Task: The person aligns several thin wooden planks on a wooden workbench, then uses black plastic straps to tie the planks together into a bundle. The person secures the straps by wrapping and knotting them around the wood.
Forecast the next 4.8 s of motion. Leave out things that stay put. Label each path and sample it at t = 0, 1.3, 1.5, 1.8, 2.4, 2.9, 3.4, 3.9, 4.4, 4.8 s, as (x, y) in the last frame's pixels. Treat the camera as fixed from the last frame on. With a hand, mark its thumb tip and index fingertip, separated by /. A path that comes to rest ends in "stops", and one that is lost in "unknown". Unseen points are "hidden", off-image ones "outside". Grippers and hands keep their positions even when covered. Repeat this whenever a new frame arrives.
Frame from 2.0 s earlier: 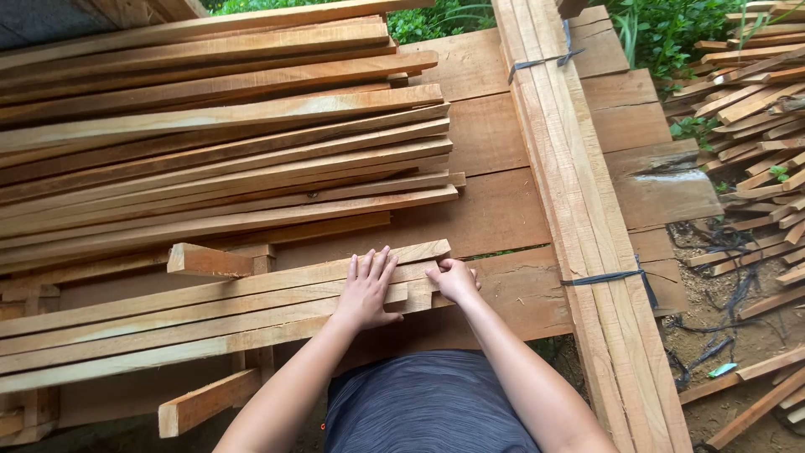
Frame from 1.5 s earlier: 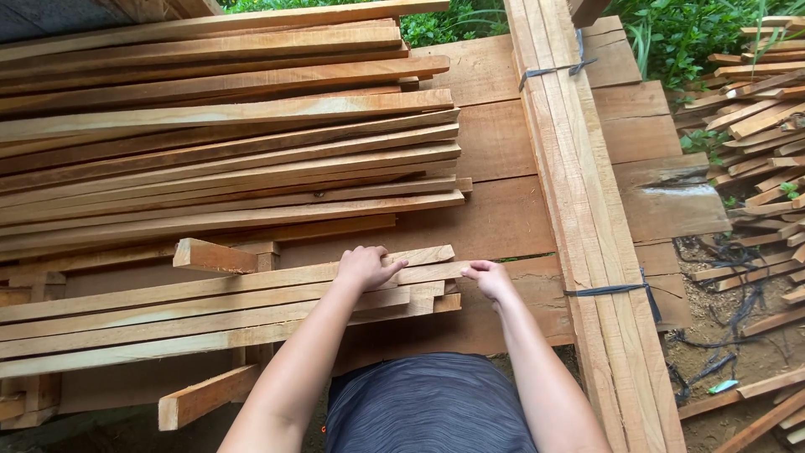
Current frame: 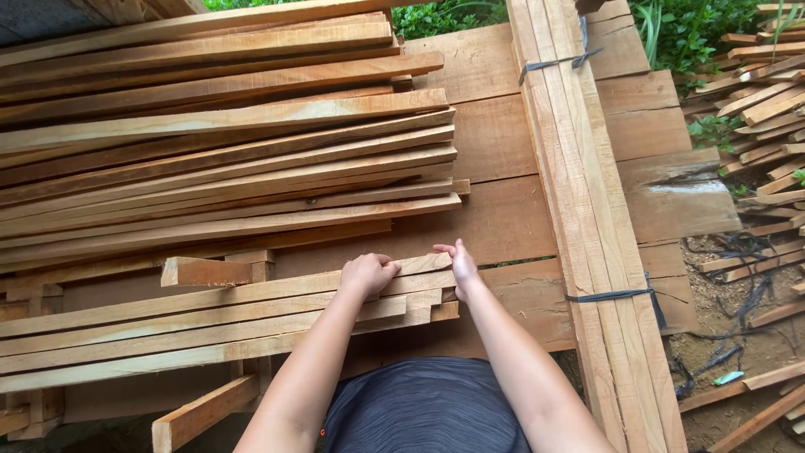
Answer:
left hand: (398, 264)/(392, 265) (424, 321)/(417, 276) (424, 279)/(398, 253) (410, 276)/(387, 266) (402, 267)/(394, 261) stops
right hand: (459, 240)/(432, 247) (434, 288)/(445, 285) (445, 289)/(451, 284) (475, 271)/(474, 277) (452, 247)/(439, 256) (451, 249)/(456, 260) (419, 332)/(433, 298) (432, 327)/(436, 302) (493, 257)/(471, 261) (463, 263)/(445, 268)

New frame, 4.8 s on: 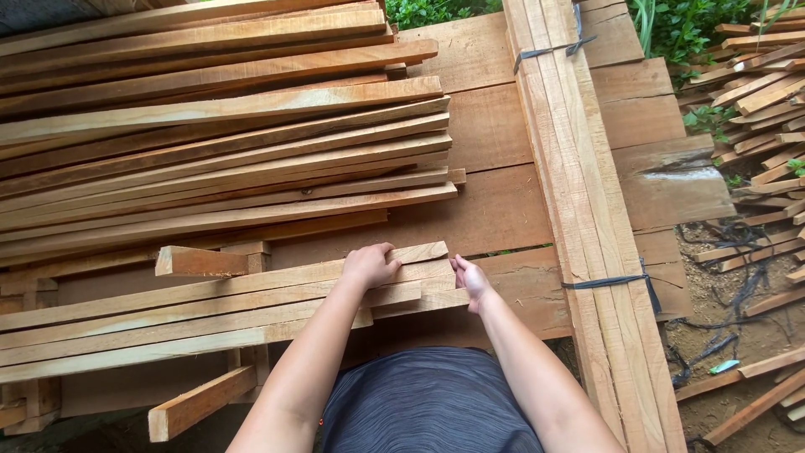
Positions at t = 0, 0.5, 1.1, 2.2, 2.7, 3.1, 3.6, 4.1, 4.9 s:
bunch of thin pale wooden planks: (223, 310) (220, 310) (221, 311) (186, 322) (191, 322) (221, 309) (219, 314) stops
left hand: (399, 262)/(391, 249) (397, 262)/(390, 249) (398, 262)/(390, 251) (309, 336)/(305, 264) (359, 332)/(355, 260) (413, 309)/(387, 243) (401, 286)/(381, 261) stops
right hand: (458, 254)/(440, 260) (450, 254)/(446, 261) (445, 241)/(440, 252) (330, 335)/(314, 264) (382, 330)/(364, 261) (434, 247)/(450, 222) (461, 216)/(444, 233) (430, 226)/(425, 248) (469, 225)/(455, 235)

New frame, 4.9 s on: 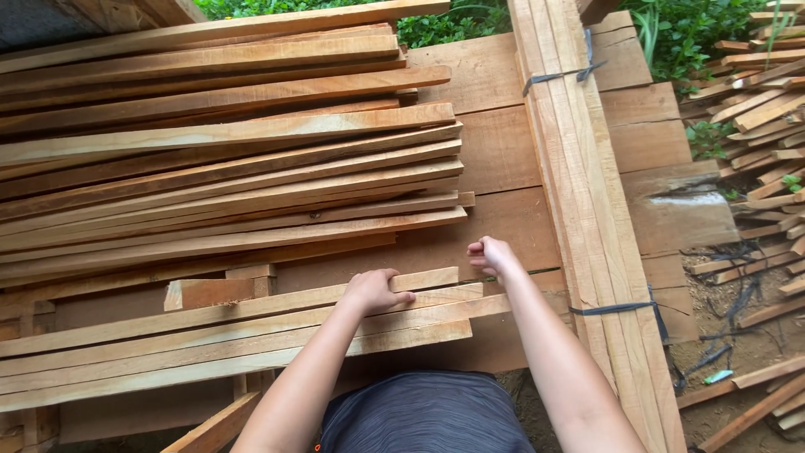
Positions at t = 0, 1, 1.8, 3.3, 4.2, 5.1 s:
left hand: (413, 298)/(395, 274) (419, 328)/(398, 262) (414, 322)/(397, 269) (419, 324)/(394, 267) (430, 328)/(402, 265) (418, 283)/(400, 275)
right hand: (480, 240)/(466, 249) (500, 241)/(495, 244) (475, 251)/(453, 263) (463, 269)/(445, 273) (459, 317)/(465, 311) (464, 266)/(442, 273)

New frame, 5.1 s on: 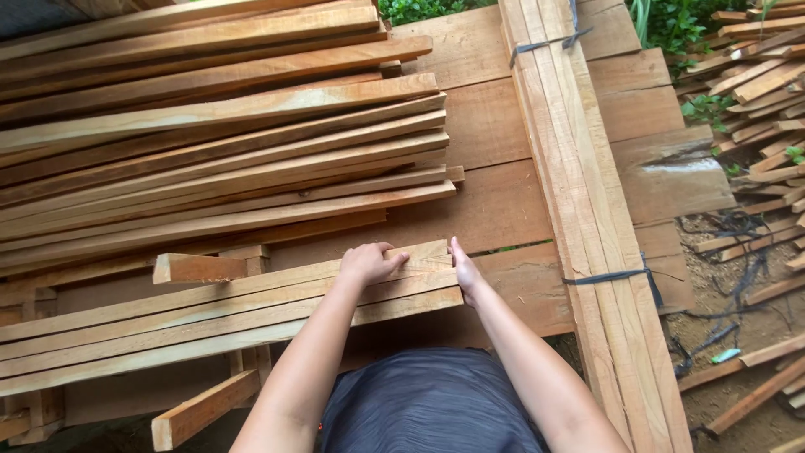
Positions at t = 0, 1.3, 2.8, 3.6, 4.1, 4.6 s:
bunch of thin pale wooden planks: (226, 315) (121, 321) (67, 318) (71, 314) (70, 317) (73, 325)
left hand: (407, 256)/(391, 250) (190, 308)/(176, 273) (71, 310)/(73, 284) (75, 353)/(64, 304) (97, 352)/(71, 324) (33, 330)/(85, 328)
right hand: (454, 240)/(433, 248) (233, 272)/(264, 253) (55, 295)/(122, 288) (82, 351)/(62, 290) (54, 325)/(73, 279) (31, 313)/(108, 293)

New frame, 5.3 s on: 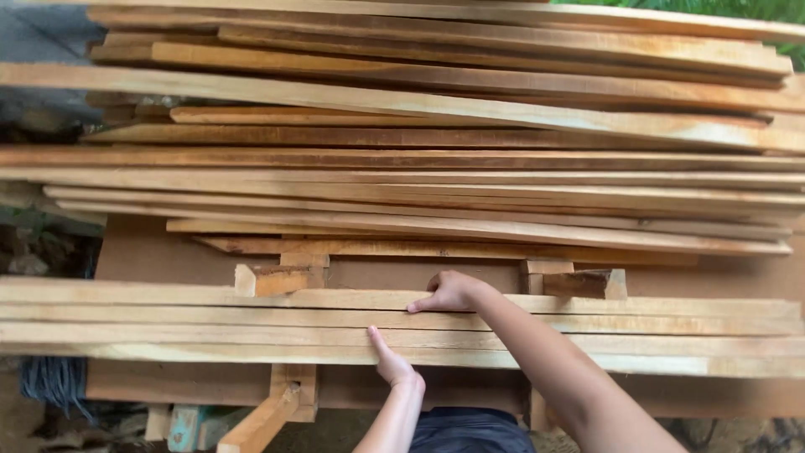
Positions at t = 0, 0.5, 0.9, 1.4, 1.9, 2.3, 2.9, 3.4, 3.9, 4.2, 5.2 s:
bunch of thin pale wooden planks: (405, 328) (369, 329) (325, 336) (279, 329) (275, 328) (261, 328) (251, 333) (246, 336) (267, 334) (350, 358) (428, 334)
left hand: (369, 328)/(383, 331) (307, 436)/(320, 439) (210, 366)/(236, 353) (202, 344)/(234, 336) (209, 340)/(238, 337) (186, 344)/(217, 332) (174, 347)/(205, 332) (169, 347)/(197, 331) (202, 330)/(175, 326) (334, 373)/(332, 340) (433, 381)/(454, 312)
right hand: (411, 312)/(434, 290) (373, 304)/(378, 299) (221, 340)/(228, 298) (172, 318)/(231, 290) (179, 319)/(233, 289) (159, 319)/(212, 301) (151, 320)/(204, 298) (156, 324)/(201, 302) (250, 354)/(241, 317) (371, 395)/(366, 380) (499, 372)/(496, 354)

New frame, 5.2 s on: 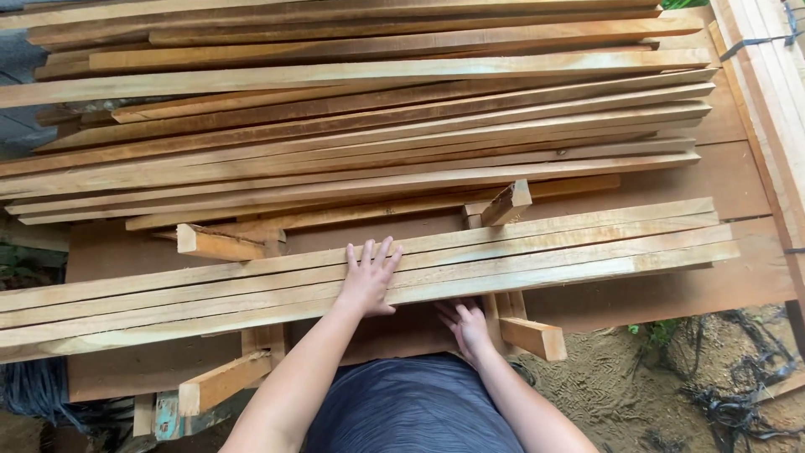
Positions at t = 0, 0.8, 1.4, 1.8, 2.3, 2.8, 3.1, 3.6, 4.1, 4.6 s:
right hand: (457, 303)/(454, 290) (457, 299)/(456, 283) (455, 298)/(454, 283) (456, 296)/(455, 282) (442, 301)/(441, 289) (415, 305)/(409, 302) (438, 304)/(432, 296) (437, 303)/(431, 296) (432, 300)/(425, 293) (430, 291)/(419, 287)

